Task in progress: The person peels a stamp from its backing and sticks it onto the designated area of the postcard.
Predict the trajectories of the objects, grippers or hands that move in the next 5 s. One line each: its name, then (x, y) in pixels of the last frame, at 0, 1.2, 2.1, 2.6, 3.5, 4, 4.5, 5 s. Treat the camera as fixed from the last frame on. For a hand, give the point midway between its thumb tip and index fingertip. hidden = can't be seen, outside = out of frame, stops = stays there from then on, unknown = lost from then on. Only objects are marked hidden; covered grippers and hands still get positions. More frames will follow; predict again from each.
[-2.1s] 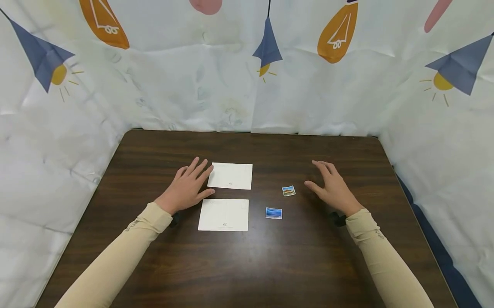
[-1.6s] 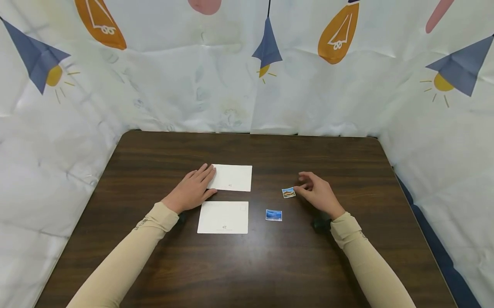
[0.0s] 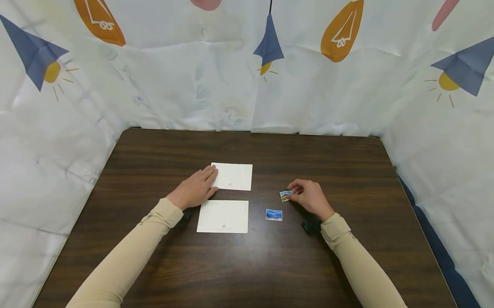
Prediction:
yellow and blue landscape stamp: (286, 196) (287, 185) (282, 188) (281, 194) stops
right hand: (281, 195) (283, 185) (277, 187) (275, 192) (274, 197) (278, 190) (281, 190) (279, 195)

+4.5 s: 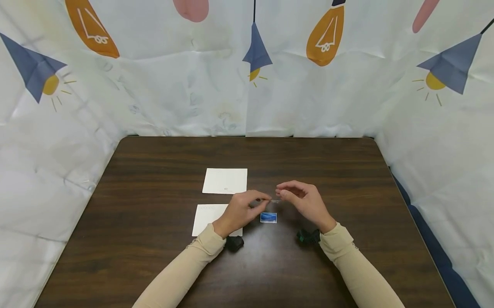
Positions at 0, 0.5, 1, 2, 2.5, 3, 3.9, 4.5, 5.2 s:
right hand: (272, 192) (270, 198) (269, 197) (268, 201) stops

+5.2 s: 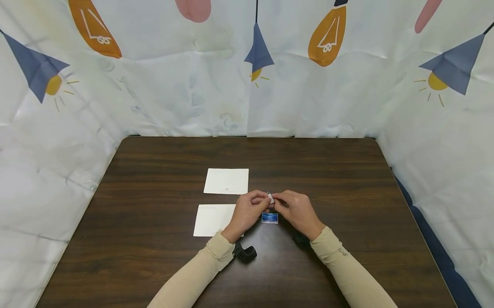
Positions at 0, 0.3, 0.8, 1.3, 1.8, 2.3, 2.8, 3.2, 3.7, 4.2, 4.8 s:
left hand: (264, 201) (265, 201) (265, 201) (263, 199) (261, 198) (260, 198) (256, 197) (254, 198) (256, 198) (257, 197) (259, 195)
right hand: (266, 201) (266, 200) (268, 200) (269, 197) (273, 192) (277, 190) (278, 190) (278, 190) (282, 188) (286, 188) (275, 196)

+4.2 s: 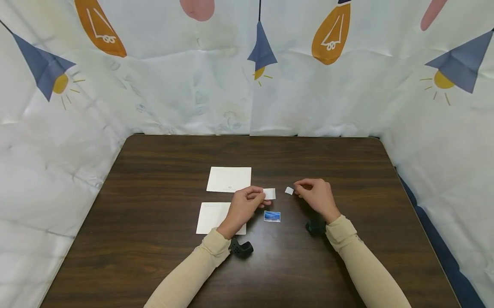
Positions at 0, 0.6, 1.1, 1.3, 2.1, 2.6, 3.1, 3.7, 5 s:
yellow and blue landscape stamp: (269, 194) (271, 193) (272, 194) (272, 195) (270, 198) (262, 198) (256, 192) (255, 182) (246, 172)
left hand: (259, 196) (262, 194) (262, 194) (262, 194) (259, 197) (252, 197) (238, 191) (218, 182) unknown
right hand: (288, 187) (277, 195) (273, 200) (273, 200) (268, 202) (260, 200) (253, 196) (252, 184) (243, 171)

